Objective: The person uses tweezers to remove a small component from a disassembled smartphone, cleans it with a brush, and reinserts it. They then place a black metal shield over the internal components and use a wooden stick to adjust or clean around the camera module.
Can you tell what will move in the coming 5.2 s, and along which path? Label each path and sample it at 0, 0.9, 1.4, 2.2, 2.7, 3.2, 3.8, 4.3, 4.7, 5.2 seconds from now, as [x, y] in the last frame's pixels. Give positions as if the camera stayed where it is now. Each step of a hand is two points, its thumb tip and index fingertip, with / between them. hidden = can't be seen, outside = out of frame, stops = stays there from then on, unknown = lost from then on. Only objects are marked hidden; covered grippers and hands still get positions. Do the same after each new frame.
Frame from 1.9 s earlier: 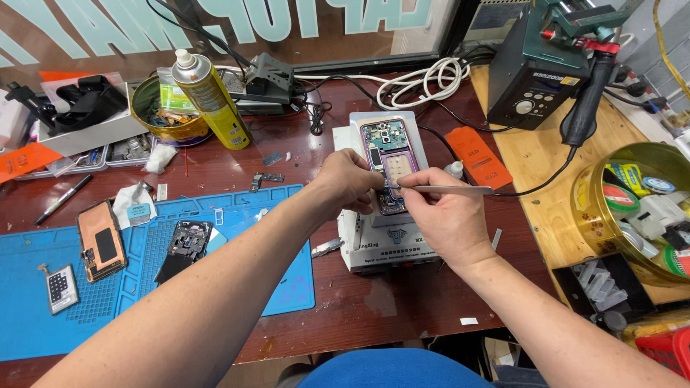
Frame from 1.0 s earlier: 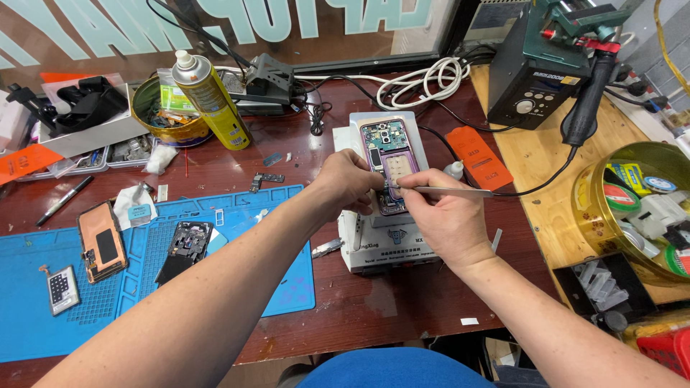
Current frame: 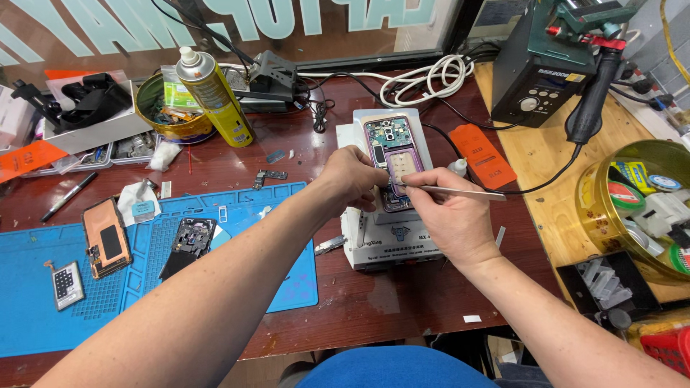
metal tweezers: [453, 192] [462, 190] [450, 191] [448, 187] [439, 189] [420, 217] [447, 195] [448, 194] [435, 202] [446, 193]
left hand: [390, 179]/[372, 170] [369, 185]/[361, 182] [386, 184]/[367, 187] stops
right hand: [407, 189]/[404, 183] [416, 194]/[416, 185] [408, 194]/[410, 185] [409, 190]/[412, 185] [405, 191]/[407, 183] [402, 203]/[398, 193] [408, 194]/[410, 187] [409, 193]/[410, 187] [404, 197]/[405, 191] [408, 192]/[407, 184]

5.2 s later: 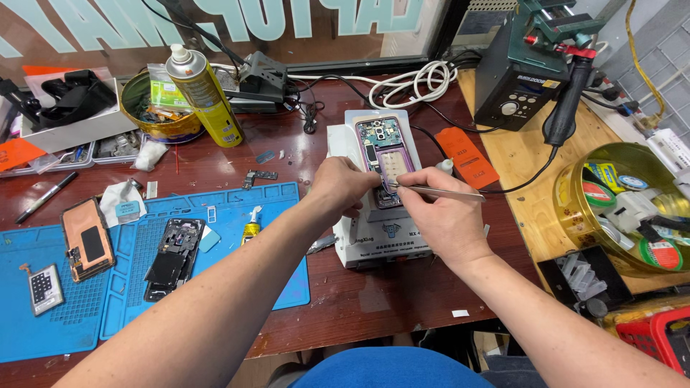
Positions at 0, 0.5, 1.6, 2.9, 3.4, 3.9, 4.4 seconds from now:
metal tweezers: [439, 192] [441, 187] [451, 206] [424, 255] [419, 252] [425, 237] [443, 198]
right hand: [402, 191]/[401, 183] [402, 189]/[401, 183] [413, 207]/[410, 195] [408, 228]/[392, 215] [404, 227]/[386, 208] [395, 216]/[388, 198] [403, 198]/[401, 183]

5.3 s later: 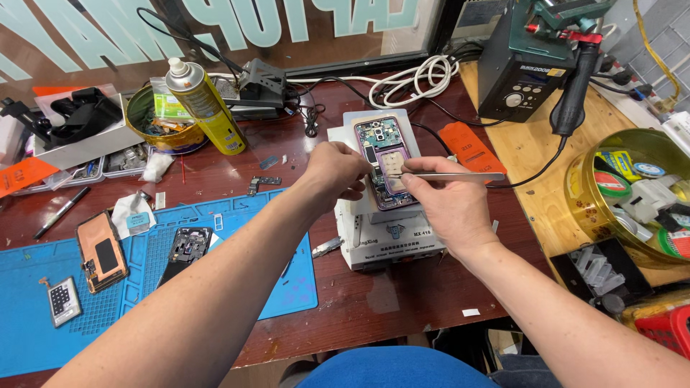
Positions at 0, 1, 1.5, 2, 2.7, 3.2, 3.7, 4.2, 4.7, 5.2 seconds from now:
metal tweezers: [448, 177] [436, 175] [437, 175] [438, 177] [440, 176] [442, 175] [442, 178] [439, 182] [438, 184] [451, 146]
left hand: [371, 167]/[364, 166] [378, 171]/[367, 166] [377, 173]/[370, 170] stops
right hand: [404, 177]/[404, 166] [397, 180]/[393, 171] [398, 180]/[394, 171] [398, 181]/[395, 173] [399, 181]/[396, 174] [402, 183]/[398, 173] [402, 185]/[398, 176] [401, 186]/[396, 178] [399, 188]/[395, 180] [418, 148]/[412, 159]

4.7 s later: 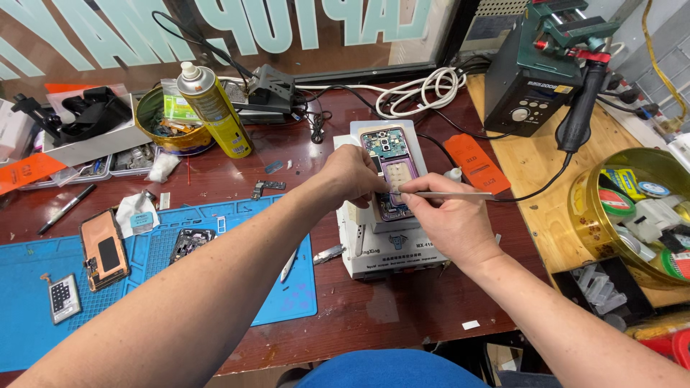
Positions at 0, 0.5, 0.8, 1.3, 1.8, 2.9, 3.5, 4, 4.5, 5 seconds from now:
metal tweezers: [445, 195] [459, 157] [451, 165] [447, 171] [448, 173] [443, 171] [443, 171] [443, 165] [439, 161] [429, 211]
right hand: [405, 197]/[402, 189] [425, 158]/[420, 169] [409, 173]/[413, 177] [404, 179]/[409, 182] [405, 179]/[411, 184] [401, 181]/[405, 185] [401, 180]/[405, 186] [401, 174]/[407, 184] [400, 172]/[407, 183] [394, 206]/[395, 196]

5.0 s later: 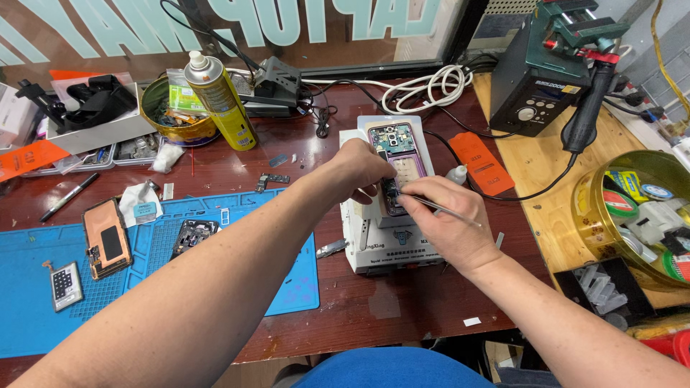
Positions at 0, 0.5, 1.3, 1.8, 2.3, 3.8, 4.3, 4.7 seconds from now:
metal tweezers: [438, 207] [426, 246] [431, 246] [425, 250] [423, 250] [432, 242] stops
right hand: [402, 200]/[404, 191] [409, 221]/[394, 203] [411, 221]/[396, 205] [408, 221]/[391, 206] [408, 220]/[391, 208] [411, 219]/[395, 203] [405, 218]/[399, 201] [408, 220]/[400, 205]

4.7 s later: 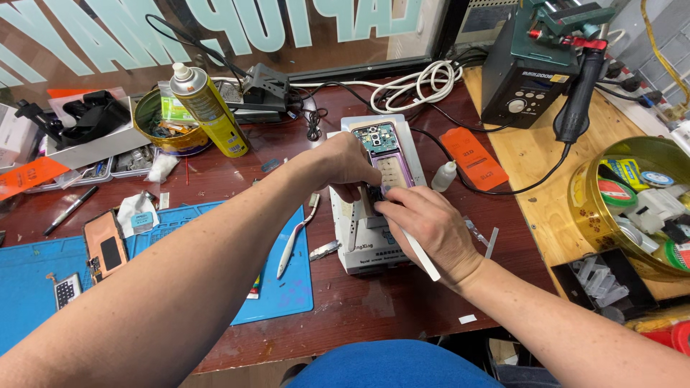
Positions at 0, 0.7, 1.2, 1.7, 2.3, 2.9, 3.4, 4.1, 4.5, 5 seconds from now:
metal tweezers: [414, 245] [441, 208] [437, 191] [429, 202] [436, 209] [433, 211] [461, 208] [428, 225] [413, 226] [403, 225]
left hand: [377, 183]/[366, 182] [375, 184]/[364, 181] [373, 182]/[358, 177] [375, 182]/[362, 179] [377, 186]/[364, 183] [373, 178]/[363, 177] [354, 160]/[353, 157] [355, 187]/[347, 190] [365, 177]/[362, 171] [369, 181]/[361, 175]
right hand: [391, 219]/[382, 204] [396, 200]/[395, 192] [393, 189]/[393, 187] [388, 193]/[394, 191] [393, 198]/[394, 192] [393, 202]/[393, 194] [421, 190]/[414, 193] [394, 198]/[395, 190] [387, 195]/[390, 189] [376, 199]/[383, 195]

